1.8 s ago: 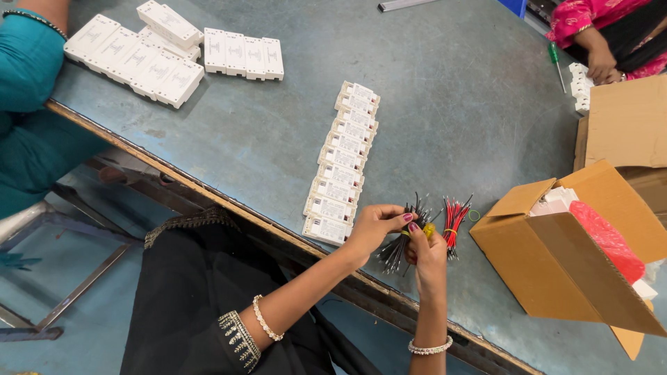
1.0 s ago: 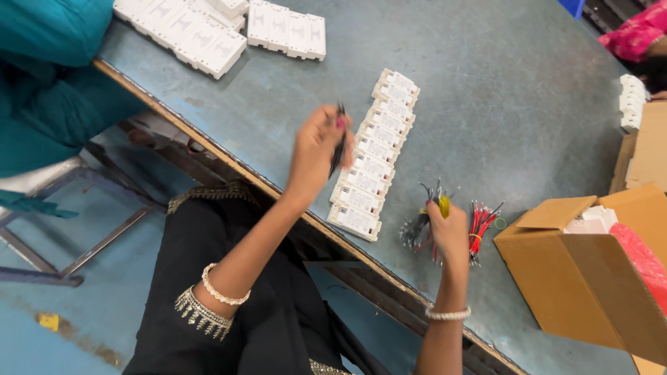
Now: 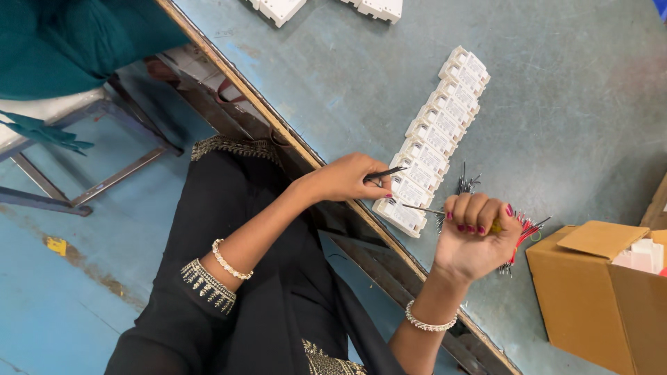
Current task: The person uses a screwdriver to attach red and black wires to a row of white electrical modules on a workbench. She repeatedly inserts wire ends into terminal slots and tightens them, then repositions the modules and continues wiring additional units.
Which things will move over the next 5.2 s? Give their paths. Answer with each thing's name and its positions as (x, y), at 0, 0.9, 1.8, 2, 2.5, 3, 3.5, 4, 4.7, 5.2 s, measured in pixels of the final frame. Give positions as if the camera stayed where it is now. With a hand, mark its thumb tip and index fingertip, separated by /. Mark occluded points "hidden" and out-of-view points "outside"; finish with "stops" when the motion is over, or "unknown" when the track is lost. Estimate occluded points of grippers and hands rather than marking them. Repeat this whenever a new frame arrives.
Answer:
yellow-handled screwdriver: (459, 217) (439, 209) (426, 202) (426, 204) (440, 183) (434, 177) (427, 179) (449, 176) (450, 149) (449, 148)
small bunch of black wires: (382, 174) (383, 173) (385, 178) (384, 180) (389, 159) (387, 153) (398, 161) (396, 144) (394, 125) (396, 124)
left hand: (387, 197)/(381, 192) (380, 197)/(380, 192) (380, 198)/(374, 191) (383, 194)/(377, 190) (383, 161)/(382, 156) (384, 173)/(381, 168) (389, 181)/(385, 175) (397, 151)/(393, 159) (396, 153)/(392, 150) (396, 151)/(390, 150)
right hand: (510, 209)/(484, 233) (501, 196)/(468, 221) (475, 193)/(450, 218) (476, 191)/(449, 217) (498, 160)/(469, 190) (484, 152)/(460, 184) (474, 151)/(454, 183) (511, 152)/(484, 180) (500, 114)/(480, 148) (498, 119)/(476, 154)

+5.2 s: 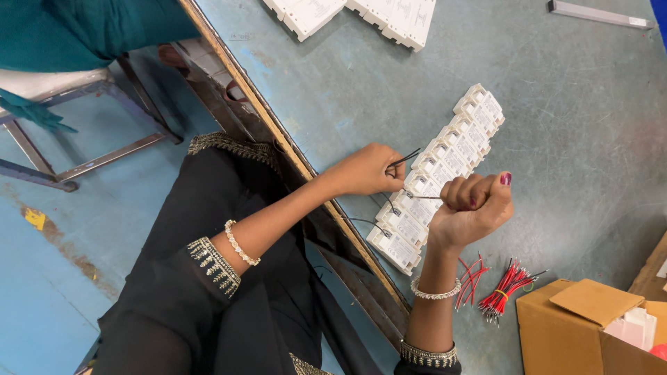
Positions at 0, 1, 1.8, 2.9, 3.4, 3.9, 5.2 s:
yellow-handled screwdriver: (453, 198) (454, 196) (471, 182) (464, 187) (463, 185) (466, 182) (471, 183)
small bunch of black wires: (402, 159) (422, 174) (417, 117) (425, 162) (428, 164) (425, 162) (421, 162)
left hand: (398, 186)/(392, 184) (408, 189)/(404, 185) (427, 110)/(412, 130) (416, 176)/(413, 162) (420, 178)/(418, 160) (418, 177)/(407, 164) (418, 173)/(406, 167)
right hand: (509, 180)/(481, 208) (511, 173)/(485, 203) (536, 164)/(506, 189) (525, 170)/(498, 194) (524, 166)/(496, 190) (523, 162)/(497, 189) (527, 161)/(501, 187)

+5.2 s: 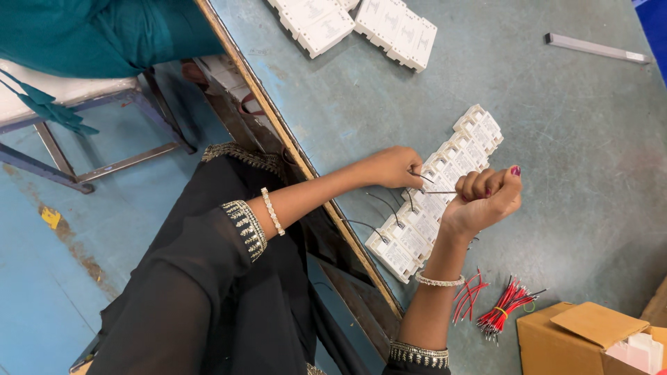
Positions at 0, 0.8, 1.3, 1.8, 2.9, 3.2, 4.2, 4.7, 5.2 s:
yellow-handled screwdriver: (466, 193) (467, 193) (466, 196) (509, 201) (499, 186) (486, 200) (471, 191) stops
small bunch of black wires: (420, 175) (428, 185) (428, 183) (415, 154) (399, 147) (410, 162) (412, 170) (415, 173) (419, 176)
left hand: (417, 186)/(406, 180) (421, 190)/(417, 185) (424, 190)/(420, 183) (418, 166)/(418, 164) (412, 162)/(410, 161) (416, 181)/(412, 176) (413, 185)/(408, 178) (414, 190)/(407, 182) (419, 189)/(413, 186)
right hand: (516, 172)/(494, 197) (517, 171)/(494, 197) (517, 173)/(497, 203) (498, 175)/(489, 195) (492, 162)/(484, 175) (545, 177)/(519, 202) (522, 170)/(491, 196) (520, 168)/(490, 194) (527, 170)/(500, 195)

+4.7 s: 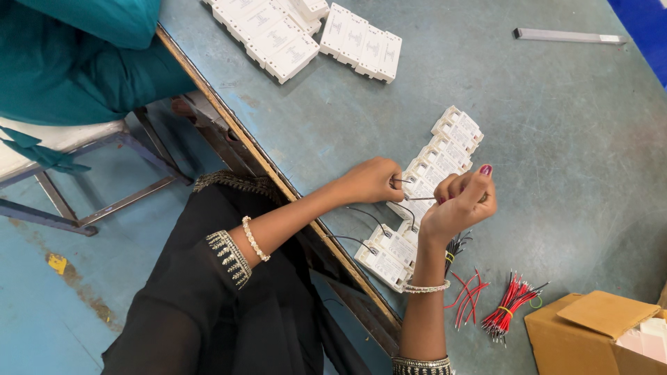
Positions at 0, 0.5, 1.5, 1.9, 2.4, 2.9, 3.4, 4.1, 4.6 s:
yellow-handled screwdriver: (445, 198) (451, 198) (449, 198) (451, 202) (446, 252) (448, 266) (437, 242) (441, 215) (477, 224)
small bunch of black wires: (398, 182) (404, 184) (403, 188) (392, 189) (383, 179) (392, 181) (391, 184) (442, 147) (496, 166)
white electrical module: (411, 235) (411, 235) (411, 235) (411, 235) (418, 246) (423, 247) (405, 238) (411, 245) (411, 245)
left hand: (398, 199)/(391, 191) (405, 197)/(400, 194) (403, 196)/(391, 195) (399, 197)/(391, 192) (393, 187)/(390, 184) (401, 189)/(402, 189) (397, 195)/(400, 197) (438, 150)/(446, 160) (496, 168)/(502, 183)
right hand: (490, 170)/(466, 198) (499, 171)/(478, 198) (491, 169)/(472, 196) (498, 173)/(478, 199) (426, 249)/(432, 235) (432, 252)/(444, 254) (415, 229)/(431, 219) (427, 205)/(433, 195) (463, 207)/(460, 201)

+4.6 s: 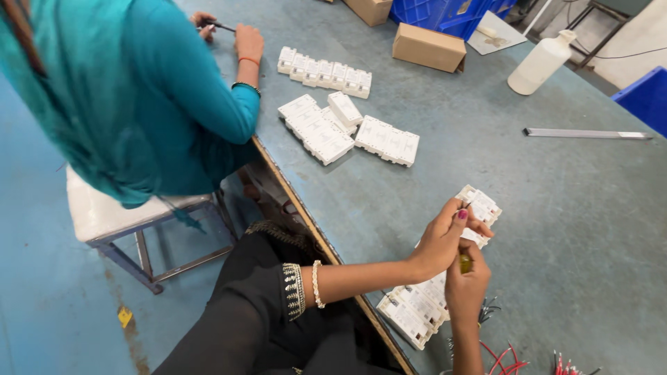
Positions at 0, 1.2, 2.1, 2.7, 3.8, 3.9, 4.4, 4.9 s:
yellow-handled screwdriver: (466, 262) (460, 267) (464, 244) (455, 240) (441, 241) stops
small bunch of black wires: (463, 208) (436, 245) (408, 217) (405, 227) (406, 240) (405, 241) (415, 245) (411, 246)
left hand: (462, 210)/(470, 221) (444, 247)/(435, 251) (410, 223)/(407, 221) (408, 233)/(405, 232) (410, 247)/(404, 244) (410, 247)/(404, 245) (414, 251)/(407, 247) (414, 250)/(409, 250)
right hand: (452, 247)/(450, 243) (440, 253)/(442, 248) (492, 229)/(485, 222) (492, 228)/(474, 253) (468, 228)/(459, 254) (467, 228)/(458, 253) (464, 225)/(456, 251) (469, 222)/(459, 248)

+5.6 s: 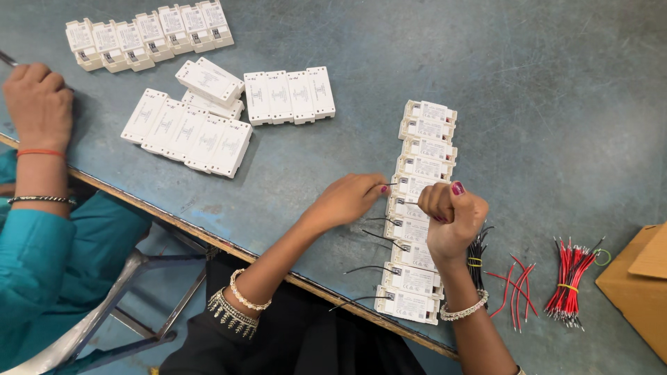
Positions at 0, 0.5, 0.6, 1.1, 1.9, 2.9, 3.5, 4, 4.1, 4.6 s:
yellow-handled screwdriver: (429, 205) (425, 204) (424, 203) (421, 202) (418, 222) (615, 323) (323, 172) (473, 220) (504, 256) (481, 250)
red wire bundle with yellow band: (568, 284) (568, 284) (568, 284) (568, 284) hidden (571, 277) (309, 169) (271, 166) stops
left hand: (383, 188)/(383, 188) (389, 197)/(386, 195) (390, 198)/(386, 196) (393, 201)/(388, 199) (391, 211)/(384, 202) (378, 186)/(380, 189) (354, 171)/(364, 172) (362, 176)/(367, 181) (358, 174)/(364, 181) (381, 212)/(392, 216)
right hand: (458, 189)/(454, 220) (448, 188)/(446, 219) (447, 188)/(445, 219) (446, 188)/(443, 219) (434, 200)/(439, 226) (558, 262)/(585, 278) (301, 182)/(323, 191) (444, 217)/(462, 231) (467, 244)/(489, 261) (464, 250)/(479, 254)

